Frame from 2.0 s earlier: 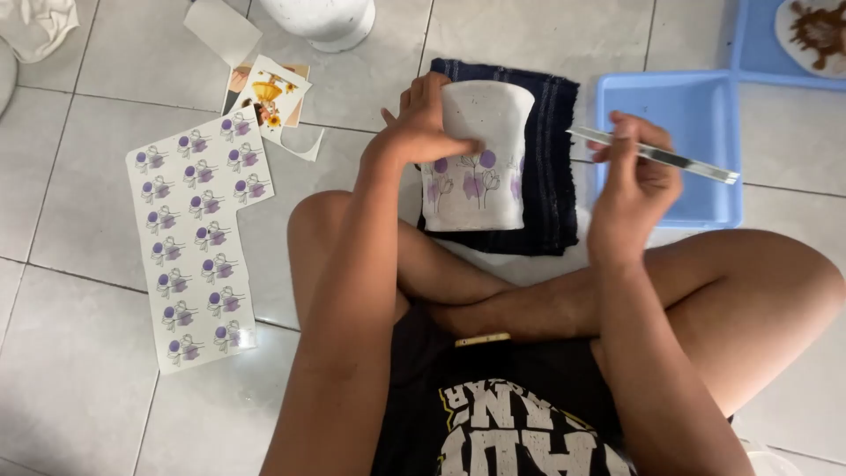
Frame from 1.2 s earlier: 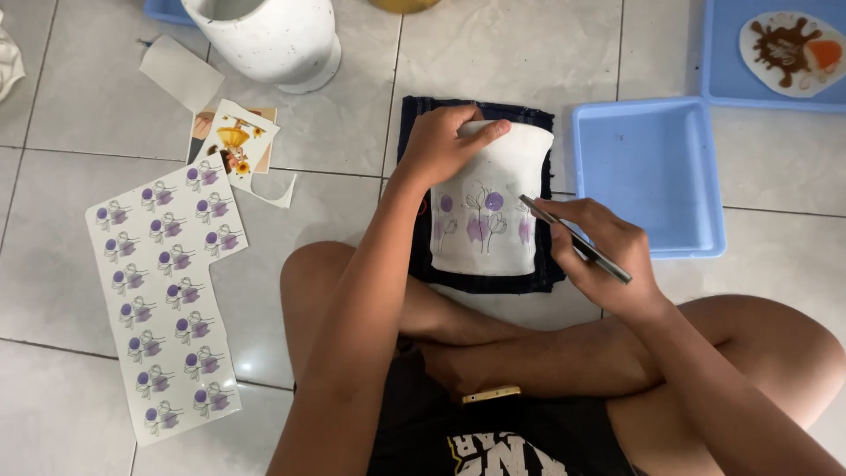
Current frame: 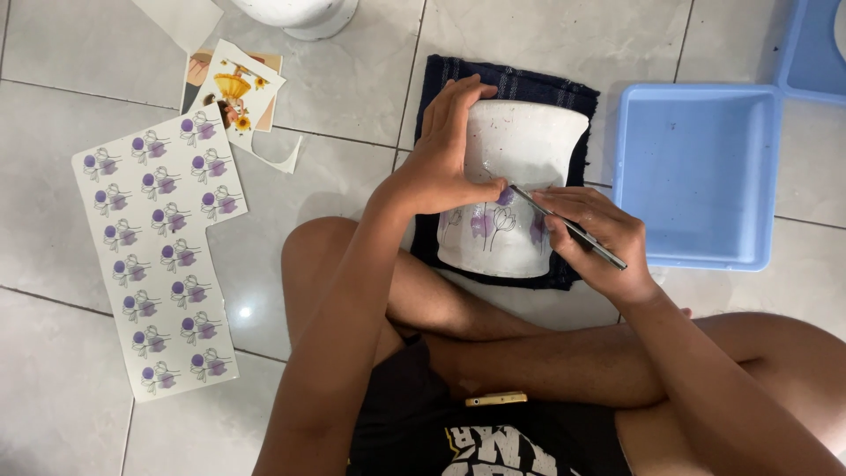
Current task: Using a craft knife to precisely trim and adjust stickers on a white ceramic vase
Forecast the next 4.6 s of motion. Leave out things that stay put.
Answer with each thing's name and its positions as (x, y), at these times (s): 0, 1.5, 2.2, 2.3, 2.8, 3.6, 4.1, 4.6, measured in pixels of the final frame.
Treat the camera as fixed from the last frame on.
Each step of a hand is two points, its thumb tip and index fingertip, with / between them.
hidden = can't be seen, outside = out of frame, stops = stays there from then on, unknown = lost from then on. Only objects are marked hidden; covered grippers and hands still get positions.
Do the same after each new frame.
silver craft knife: (568, 226) (548, 275) (529, 277) (528, 277) (527, 279) (531, 281) (527, 280) (579, 278)
left hand: (496, 187)/(486, 91) (513, 193)/(497, 112) (521, 200)/(495, 109) (521, 201)/(497, 110) (524, 203)/(502, 112) (533, 203)/(510, 110) (532, 200)/(513, 107) (522, 200)/(505, 112)
right hand: (544, 228)/(541, 205) (536, 261)/(541, 244) (520, 264)/(535, 244) (519, 266)/(534, 247) (520, 267)/(535, 248) (523, 271)/(542, 251) (519, 271)/(539, 249) (566, 258)/(582, 238)

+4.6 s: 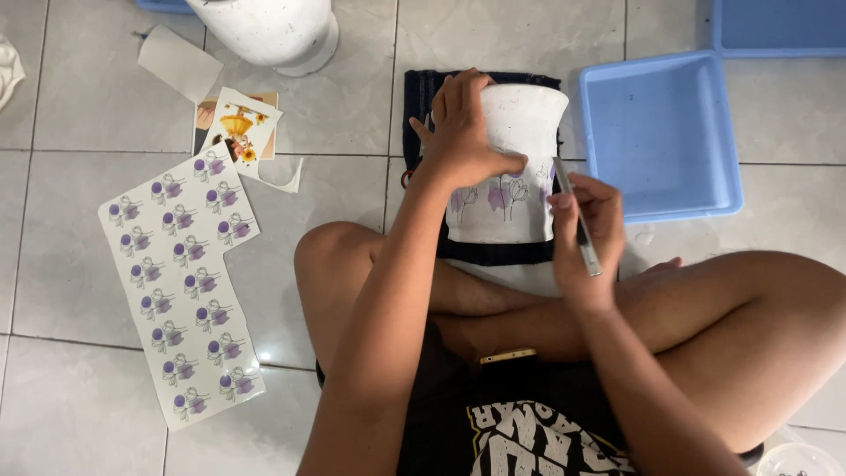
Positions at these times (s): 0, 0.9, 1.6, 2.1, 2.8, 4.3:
silver craft knife: (576, 217) (531, 208) (533, 210) (533, 208) (531, 188) (518, 229)
white vase with purple flower stickers: (504, 164) (488, 176) (485, 177) (484, 181) (471, 181) (478, 178)
left hand: (516, 165)/(490, 84) (469, 194)/(450, 97) (471, 195)/(455, 99) (470, 201)/(447, 109) (460, 205)/(441, 110) (476, 197)/(458, 100)
right hand: (562, 200)/(574, 181) (511, 217)/(505, 199) (511, 216)/(503, 199) (519, 210)/(503, 200) (524, 199)/(495, 193) (499, 228)/(498, 200)

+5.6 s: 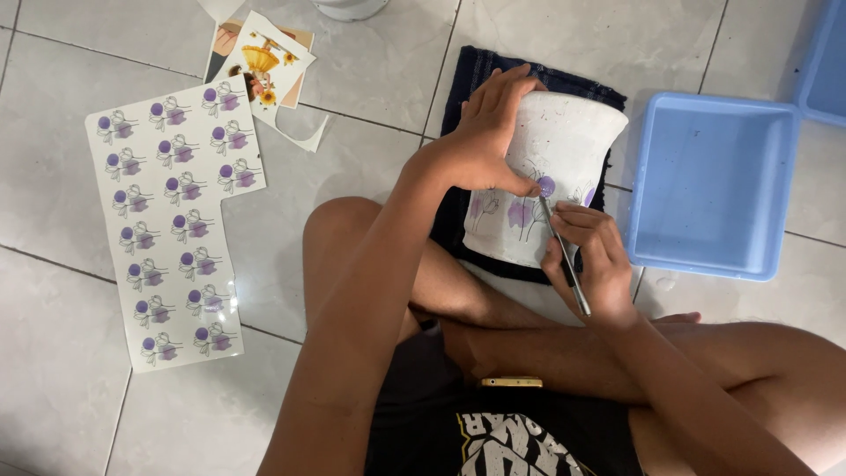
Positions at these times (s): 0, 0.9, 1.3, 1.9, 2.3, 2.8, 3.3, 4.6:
silver craft knife: (564, 257) (564, 265) (674, 220) (620, 206) (619, 204) (621, 198) (624, 194) (633, 188)
right hand: (551, 240)/(557, 223) (551, 244)/(553, 231) (654, 198)/(656, 184) (578, 197)/(594, 199) (578, 196)/(593, 199) (581, 191)/(594, 196) (585, 187)/(597, 193) (598, 184)/(613, 186)

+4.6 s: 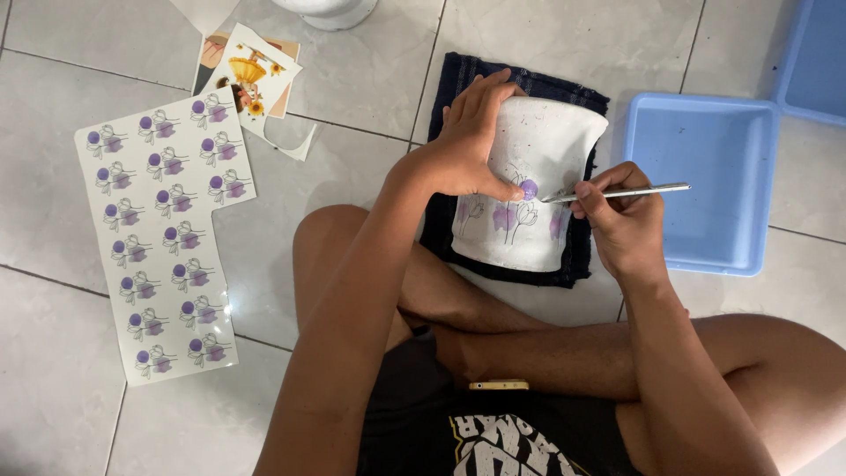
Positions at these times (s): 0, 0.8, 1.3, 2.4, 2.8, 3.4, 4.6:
silver craft knife: (616, 193) (628, 192) (614, 207) (612, 177) (626, 179) (614, 185) (651, 178)
left hand: (510, 199)/(513, 92) (508, 199)/(511, 94) (511, 197)/(512, 93) (517, 201)/(522, 95) (538, 182)/(519, 94) (524, 162)/(518, 91) (551, 166)/(578, 91)
right hand: (582, 190)/(597, 191) (598, 187)/(608, 187) (568, 199)/(588, 198) (582, 166)/(593, 167) (602, 165)/(608, 171) (581, 174)/(591, 177) (625, 156)/(627, 168)

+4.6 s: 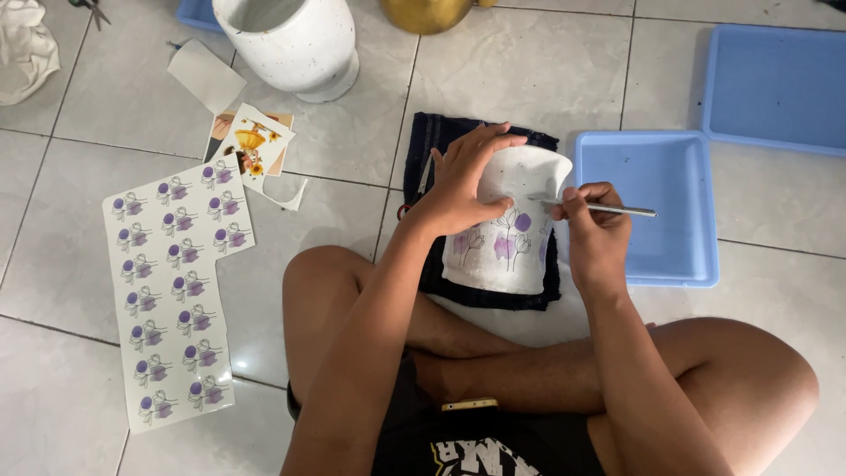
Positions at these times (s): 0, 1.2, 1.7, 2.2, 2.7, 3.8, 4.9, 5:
silver craft knife: (595, 206) (570, 201) (589, 188) (615, 184) (607, 211) (636, 202) (627, 278) (595, 298)
white vase with purple flower stickers: (504, 217) (504, 213) (496, 209) (496, 209) (496, 209) (496, 209) (496, 228) (489, 226)
left hand: (509, 203)/(521, 140) (506, 192)/(522, 155) (507, 173)/(510, 172) outside outside outside (522, 248)/(509, 161) (518, 235)/(502, 157)
right hand: (569, 189)/(575, 200) (540, 198)/(551, 196) (568, 176)/(574, 180) (599, 168)/(591, 171) (595, 201)/(588, 203) (635, 186)/(619, 189) (615, 260)/(604, 257) (583, 278)/(576, 270)

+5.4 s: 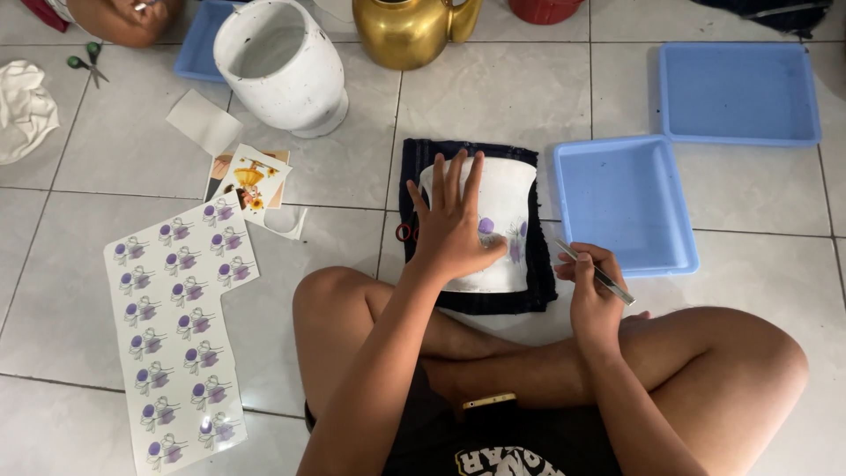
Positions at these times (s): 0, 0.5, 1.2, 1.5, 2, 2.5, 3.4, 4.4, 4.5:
silver craft knife: (595, 271) (552, 278) (536, 275) (532, 274) (524, 279) (520, 282) (570, 249) (544, 234) (544, 233)
left hand: (499, 243)/(479, 154) (486, 231)/(467, 151) (480, 237)/(471, 157) (483, 237)/(469, 156) (484, 236)/(469, 153) (485, 233)/(467, 152) (476, 231)/(451, 152) stops
right hand: (589, 257)/(573, 248) (539, 265)/(533, 251) (522, 262)/(515, 251) (523, 262)/(514, 251) (514, 266)/(508, 253) (512, 269)/(508, 256) (539, 233)/(534, 237) (512, 234)/(517, 232) (511, 234)/(517, 231)

